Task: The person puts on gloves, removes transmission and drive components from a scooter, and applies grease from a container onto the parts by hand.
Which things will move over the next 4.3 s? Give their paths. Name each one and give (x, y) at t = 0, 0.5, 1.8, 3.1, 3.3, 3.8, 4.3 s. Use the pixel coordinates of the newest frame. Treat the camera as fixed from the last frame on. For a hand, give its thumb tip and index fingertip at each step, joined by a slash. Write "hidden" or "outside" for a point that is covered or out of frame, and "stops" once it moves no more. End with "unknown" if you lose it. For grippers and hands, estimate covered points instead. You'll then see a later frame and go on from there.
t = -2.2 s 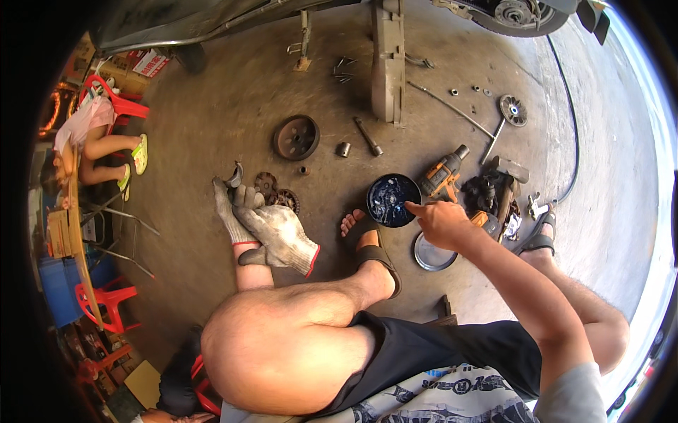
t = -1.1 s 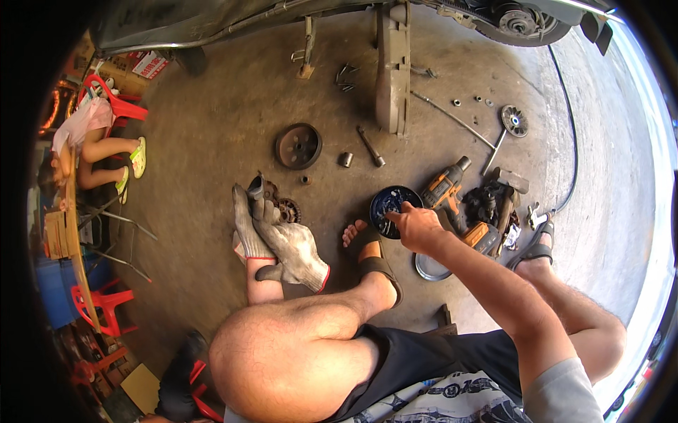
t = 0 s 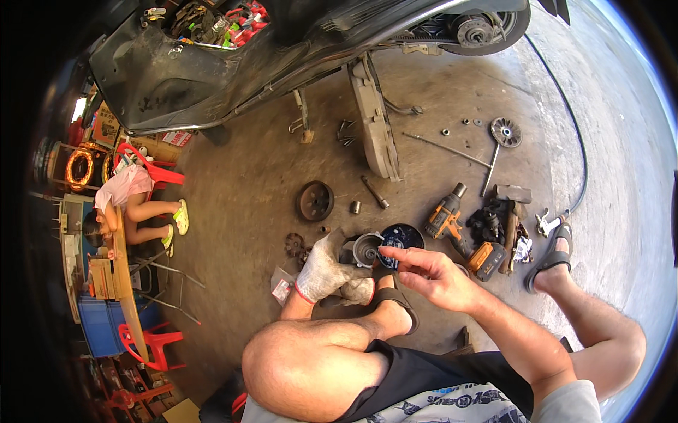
metal starter drive gear: (366, 250) (372, 254) (379, 252) stops
left hand: (374, 272)/(369, 231) (380, 272)/(374, 235) (382, 274)/(380, 236) stops
right hand: (402, 282)/(383, 253) (398, 284)/(377, 253) (407, 275)/(383, 257) (414, 273)/(387, 253) (410, 275)/(385, 253) stops

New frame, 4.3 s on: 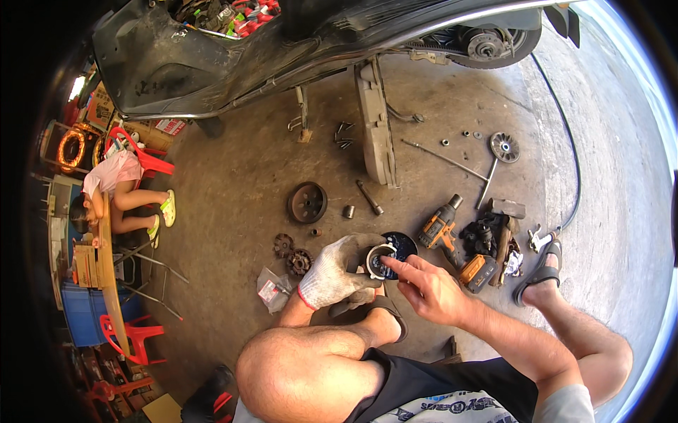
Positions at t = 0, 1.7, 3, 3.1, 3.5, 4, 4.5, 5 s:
metal starter drive gear: (379, 261) (353, 248) (305, 178) (318, 162) (319, 160) (312, 166) (324, 156) (332, 154)
dirty white work glove with red cuff: (352, 302) (348, 292) (353, 234) (356, 210) (353, 195) (348, 196) (357, 184) (362, 181)
left hand: (381, 279)/(382, 243) (358, 271)/(350, 232) (300, 159)/(303, 163) (320, 152)/(306, 144) (345, 176)/(295, 144) (338, 181)/(289, 150) (351, 171)/(305, 145) (365, 173)/(311, 146)
right hand: (405, 287)/(387, 259) (396, 272)/(397, 265) (443, 108)/(428, 95) (434, 100)/(419, 85) (399, 60)/(403, 38) (385, 37)/(397, 13) (378, 42)/(394, 13) (383, 38)/(394, 12)

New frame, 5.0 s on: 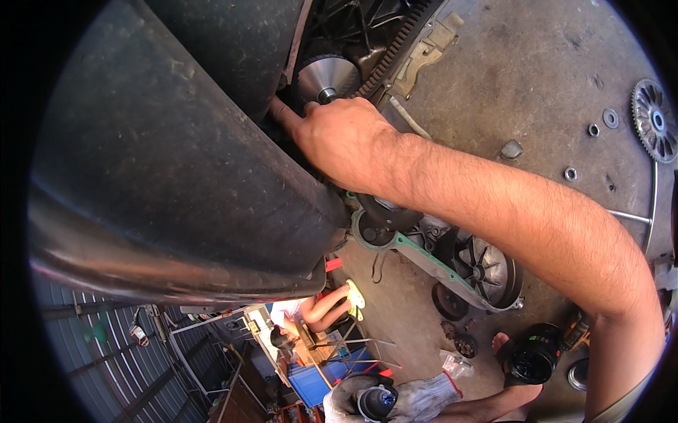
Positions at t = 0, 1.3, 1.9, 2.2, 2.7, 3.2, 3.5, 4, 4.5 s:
metal starter drive gear: (376, 402) (378, 403) (379, 404) (379, 405) (379, 404) (375, 413) outside outside (462, 305)
dirty white work glove with red cuff: (423, 400) (423, 401) (423, 401) (424, 401) (423, 400) (424, 410) outside outside (499, 340)
left hand: outside/(368, 378) (396, 405)/(374, 382) (398, 420)/(375, 386) (399, 421)/(375, 386) (398, 422)/(373, 384) outside/(373, 390) (341, 421)/(345, 411) outside/(340, 410) (474, 312)/(457, 294)
right hand: (325, 148)/(280, 98) (332, 145)/(283, 95) (322, 152)/(286, 99) (324, 147)/(283, 98) (332, 149)/(286, 99) (367, 151)/(322, 107) (513, 234)/(486, 172) outside/(562, 371) (584, 394)/(601, 351)

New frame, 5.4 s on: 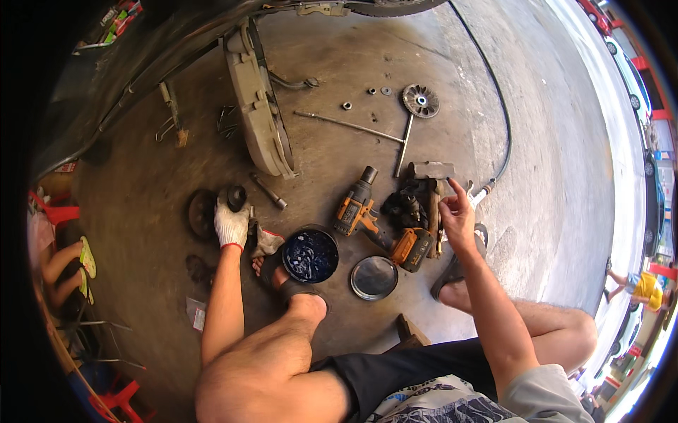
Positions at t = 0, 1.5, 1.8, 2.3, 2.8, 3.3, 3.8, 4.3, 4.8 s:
metal starter drive gear: (236, 198) (398, 205) (404, 214) (445, 229) (447, 231) (447, 235) (451, 238) (456, 234) (457, 234)
dirty white work glove with red cuff: (266, 243) (402, 265) (414, 266) (438, 270) (444, 267) (443, 269) (446, 265) (453, 263) (453, 266)
left hand: (244, 203)/(225, 189) (412, 207)/(395, 208) (414, 217)/(404, 213) (448, 236)/(439, 217) (457, 238)/(445, 226) (451, 244)/(447, 230) (457, 240)/(450, 240) (463, 241)/(456, 233) (462, 246)/(457, 233)
right hand: (440, 205)/(450, 180) (476, 220)/(461, 206) (474, 223)/(464, 208) (474, 226)/(468, 216) (470, 234)/(462, 225) (474, 234)/(468, 225) (474, 243)/(467, 233) stops

